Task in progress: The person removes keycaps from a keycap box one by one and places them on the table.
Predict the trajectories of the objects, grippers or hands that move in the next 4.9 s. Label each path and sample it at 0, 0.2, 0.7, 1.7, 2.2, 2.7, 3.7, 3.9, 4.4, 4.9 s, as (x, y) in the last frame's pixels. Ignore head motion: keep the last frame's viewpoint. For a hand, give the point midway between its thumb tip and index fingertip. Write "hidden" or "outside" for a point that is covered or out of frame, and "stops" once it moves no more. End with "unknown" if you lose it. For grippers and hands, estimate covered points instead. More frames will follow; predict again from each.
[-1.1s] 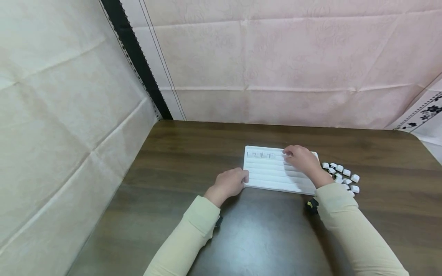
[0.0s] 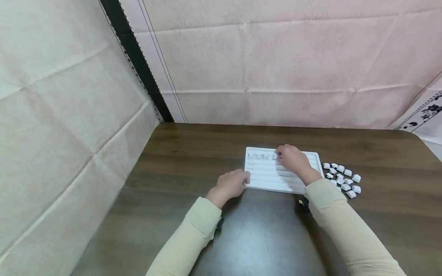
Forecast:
white keycap: (276, 156) (282, 155) (300, 155) (325, 167) stops
right hand: (276, 156) (282, 155) (299, 155) (324, 166) (325, 169) (323, 163) (287, 156) (280, 156) (264, 156) (259, 157)

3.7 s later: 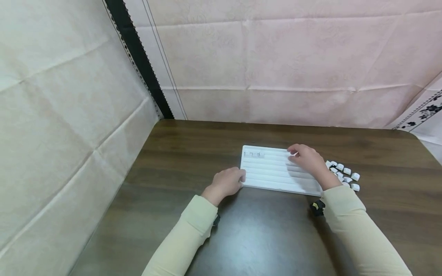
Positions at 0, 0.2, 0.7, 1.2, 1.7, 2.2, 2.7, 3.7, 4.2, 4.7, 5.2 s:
white keycap: (262, 155) (262, 155) (262, 155) (261, 153) (262, 154) (269, 155) (285, 153) (314, 156) (340, 164) stops
right hand: (287, 154) (280, 154) (264, 154) (259, 154) (260, 154) (267, 154) (281, 154) (311, 157) (336, 164) (339, 167) (331, 162)

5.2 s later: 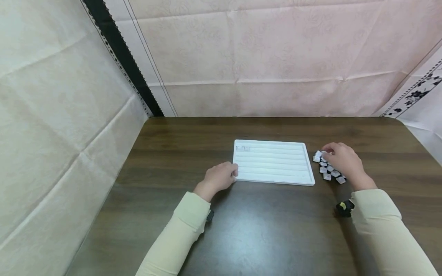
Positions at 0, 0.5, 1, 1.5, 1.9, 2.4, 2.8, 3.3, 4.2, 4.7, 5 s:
white keycap: (247, 148) (247, 148) (247, 148) (247, 148) (247, 148) (246, 149) (246, 149) (255, 146) (302, 145) (323, 153) (325, 155)
right hand: (321, 152) (305, 149) (285, 147) (265, 148) (254, 148) (244, 150) (244, 149) (253, 146) (299, 146) (321, 153) (323, 155)

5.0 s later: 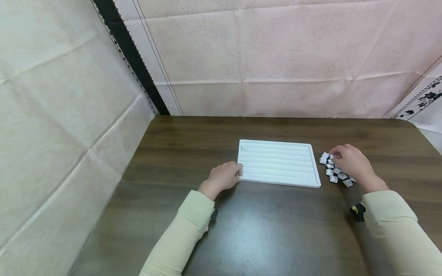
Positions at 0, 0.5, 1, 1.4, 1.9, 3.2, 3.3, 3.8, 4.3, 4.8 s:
white keycap: (244, 148) (244, 148) (244, 148) (244, 148) (244, 148) (244, 148) (244, 148) (245, 147) (255, 145) (272, 146)
right hand: (330, 157) (331, 155) (309, 149) (293, 148) (275, 146) (243, 149) (242, 149) (244, 146) (253, 145) (271, 146)

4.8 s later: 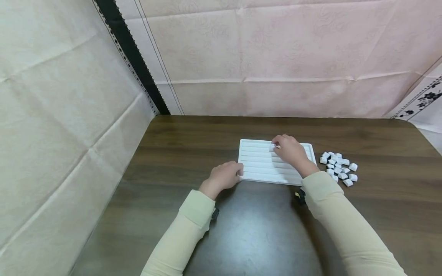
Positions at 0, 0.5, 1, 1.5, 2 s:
white keycap: (274, 146) (285, 149) (304, 151) (322, 156) (326, 165)
right hand: (272, 146) (283, 150) (302, 151) (320, 157) (324, 165)

